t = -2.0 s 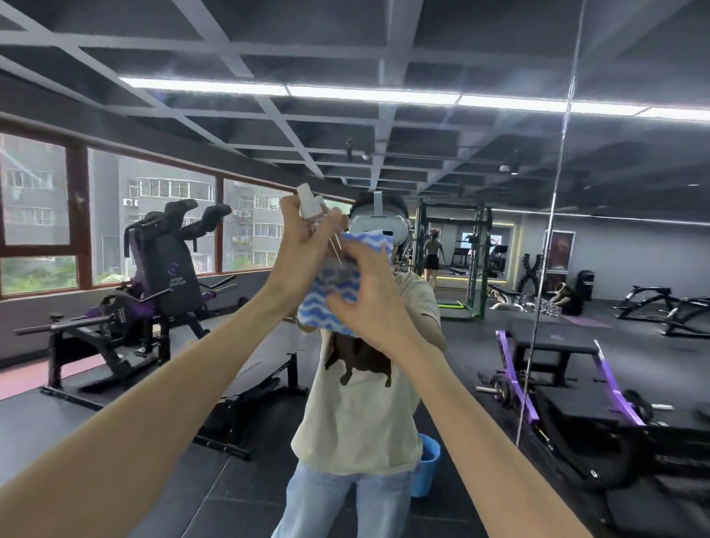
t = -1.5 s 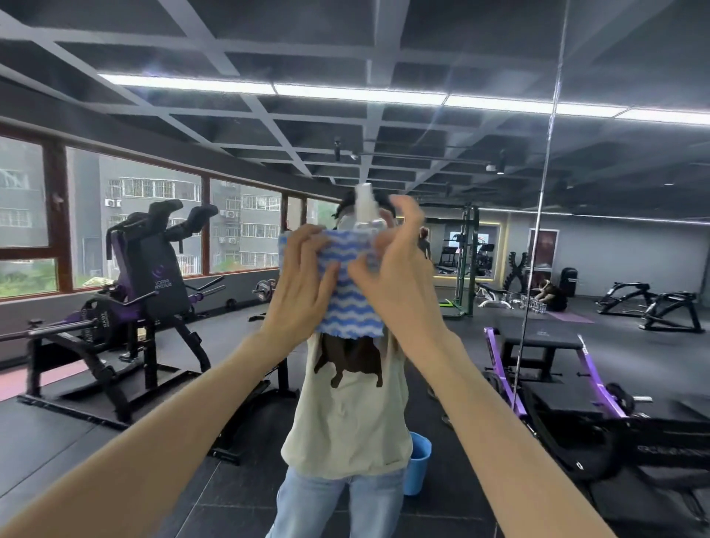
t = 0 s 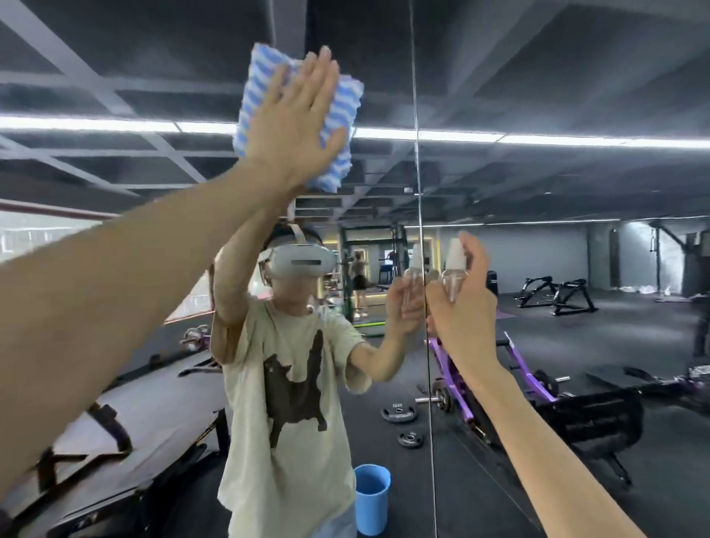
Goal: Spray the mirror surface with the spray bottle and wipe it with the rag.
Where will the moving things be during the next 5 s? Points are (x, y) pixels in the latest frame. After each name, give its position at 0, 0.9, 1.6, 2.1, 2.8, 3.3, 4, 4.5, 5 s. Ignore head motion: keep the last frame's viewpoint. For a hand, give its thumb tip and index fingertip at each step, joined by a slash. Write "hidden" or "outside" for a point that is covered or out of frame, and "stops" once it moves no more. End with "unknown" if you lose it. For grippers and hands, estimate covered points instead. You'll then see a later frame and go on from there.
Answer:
blue and white wavy-striped rag: (300, 116) (324, 69) (242, 80) (7, 25) outside (13, 83) (242, 257) (356, 193) (373, 283)
small clear spray bottle with white nozzle: (453, 280) (456, 232) (379, 205) (259, 190) (76, 269) (164, 264) (321, 275) (379, 240) (430, 291)
left hand: (343, 128)/(325, 68) (358, 74)/(344, 43) (279, 76)/(253, 19) (51, 20)/outside outside (60, 102)/(49, 36) (239, 197)/(271, 163) (356, 215)/(382, 194) (389, 314)/(425, 289)
right hand: (434, 283)/(455, 234) (435, 242)/(446, 178) (356, 206)/(376, 146) (242, 198)/(241, 125) (67, 272)/(54, 211) (164, 268)/(150, 207) (306, 278)/(321, 221) (364, 247)/(367, 193) (414, 292)/(424, 242)

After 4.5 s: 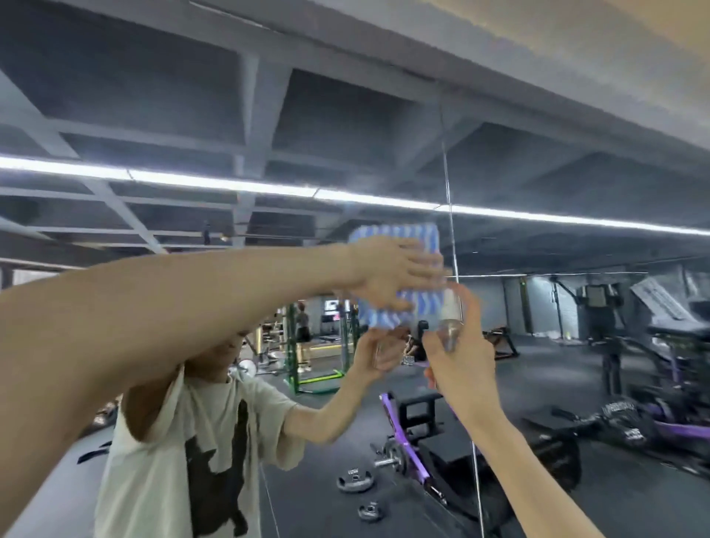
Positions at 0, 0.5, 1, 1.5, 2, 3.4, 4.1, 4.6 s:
blue and white wavy-striped rag: (397, 275) (422, 362) (417, 454) (326, 363) (391, 434) outside outside outside
small clear spray bottle with white nozzle: (450, 328) (493, 373) (533, 513) outside outside outside outside outside
left hand: (401, 296)/(418, 275) (447, 395)/(471, 367) (439, 491)/(461, 449) (363, 389)/(365, 336) (425, 461)/(436, 411) outside outside outside
right hand: (429, 332)/(441, 286) (471, 373)/(487, 329) (508, 524)/(528, 468) outside outside outside outside outside

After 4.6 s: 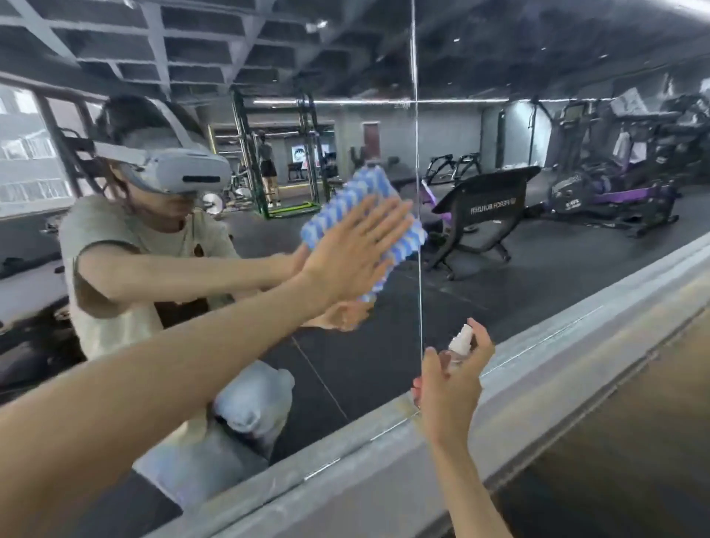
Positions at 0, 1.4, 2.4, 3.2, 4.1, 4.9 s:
blue and white wavy-striped rag: (364, 231) (277, 154) outside outside outside outside
small clear spray bottle with white nozzle: (450, 359) (329, 116) outside hidden hidden outside
left hand: (395, 265)/(416, 224) (367, 102)/(336, 131) outside unknown
right hand: (434, 354)/(460, 321) (314, 138)/(338, 89) outside outside outside outside

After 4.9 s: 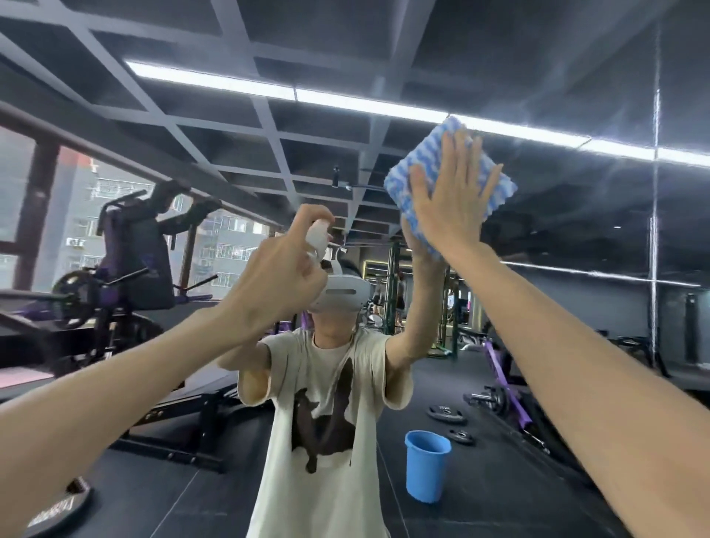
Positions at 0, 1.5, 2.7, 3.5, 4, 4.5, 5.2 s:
blue and white wavy-striped rag: (449, 186) (456, 230) (493, 124) (581, 56) (556, 14) (431, 23) (439, 143)
small clear spray bottle with white nozzle: (306, 261) (311, 321) (385, 134) (408, 52) (352, 25) (284, 51) (194, 233)
left hand: (314, 265)/(332, 217) (316, 312)/(334, 287) (401, 130)/(413, 82) (424, 51)/outside (367, 33)/outside (300, 55)/outside (206, 244)/(228, 175)
right hand: (417, 161)/(449, 128) (431, 216)/(454, 183) (463, 128)/(472, 95) (566, 25)/(599, 15) outside (406, 9)/outside (408, 131)/(437, 97)

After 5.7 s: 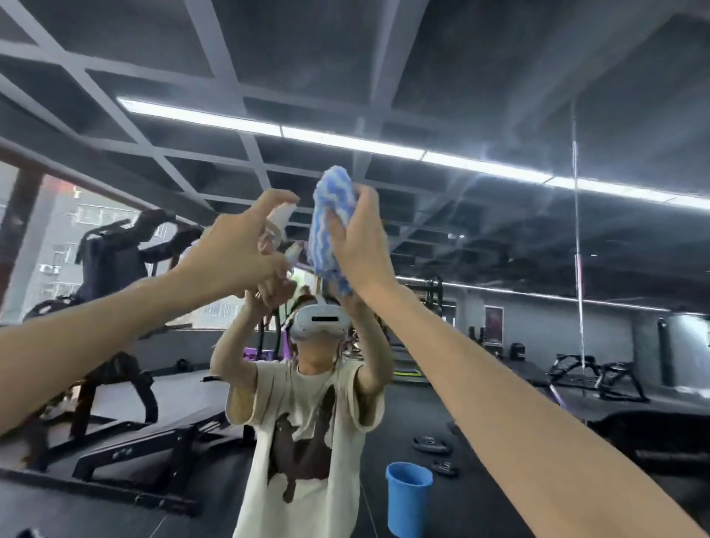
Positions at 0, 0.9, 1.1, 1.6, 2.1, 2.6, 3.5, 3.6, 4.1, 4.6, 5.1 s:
blue and white wavy-striped rag: (333, 225) (490, 172) (428, 170) (448, 178) (416, 282) (280, 316) (252, 257) (230, 262) (211, 364) (342, 360) (376, 434)
small clear spray bottle with white nozzle: (268, 242) (351, 186) (369, 170) (386, 186) (351, 230) (220, 310) (45, 391) (37, 392) (35, 457) (130, 454) outside
left hand: (283, 252)/(301, 195) (356, 195)/(380, 148) (377, 177)/(395, 131) (392, 193)/(412, 149) (368, 238)/(384, 189) (232, 313)/(248, 265) (64, 399)/(79, 333) (55, 399)/(67, 334) (60, 461)/(71, 394) (148, 466)/(173, 395) outside/(210, 528)
right hand: (331, 208)/(341, 200) (477, 152)/(512, 137) (398, 163)/(422, 135) (427, 175)/(434, 142) (385, 291)/(381, 257) (247, 324)/(248, 288) (203, 273)/(212, 228) (171, 277)/(180, 232) (148, 390)/(167, 333) (305, 355)/(327, 318) (339, 442)/(349, 398)

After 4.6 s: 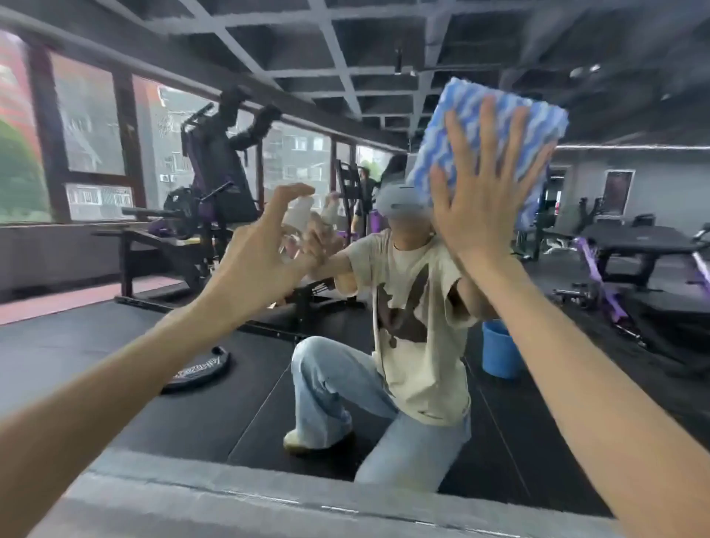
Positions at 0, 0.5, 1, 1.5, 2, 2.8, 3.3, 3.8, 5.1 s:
blue and white wavy-striped rag: (488, 153) (528, 237) (362, 368) (371, 402) (487, 375) (404, 435) (301, 337) (177, 303) outside
small clear spray bottle with white nozzle: (288, 238) (349, 349) (278, 373) (297, 391) (393, 413) (322, 450) (236, 418) (90, 340) (147, 20)
left hand: (305, 250)/(314, 186) (345, 359)/(364, 310) (286, 383)/(293, 328) (298, 400)/(313, 350) (387, 418)/(409, 370) (318, 459)/(337, 409) (245, 426)/(232, 390) (109, 342)/(96, 312) (164, 20)/outside
right hand: (440, 151)/(467, 101) (481, 247)/(492, 201) (348, 385)/(315, 365) (362, 419)/(336, 395) (461, 399)/(445, 371) (398, 448)/(364, 439) (276, 369)/(253, 342) (156, 333)/(128, 314) outside

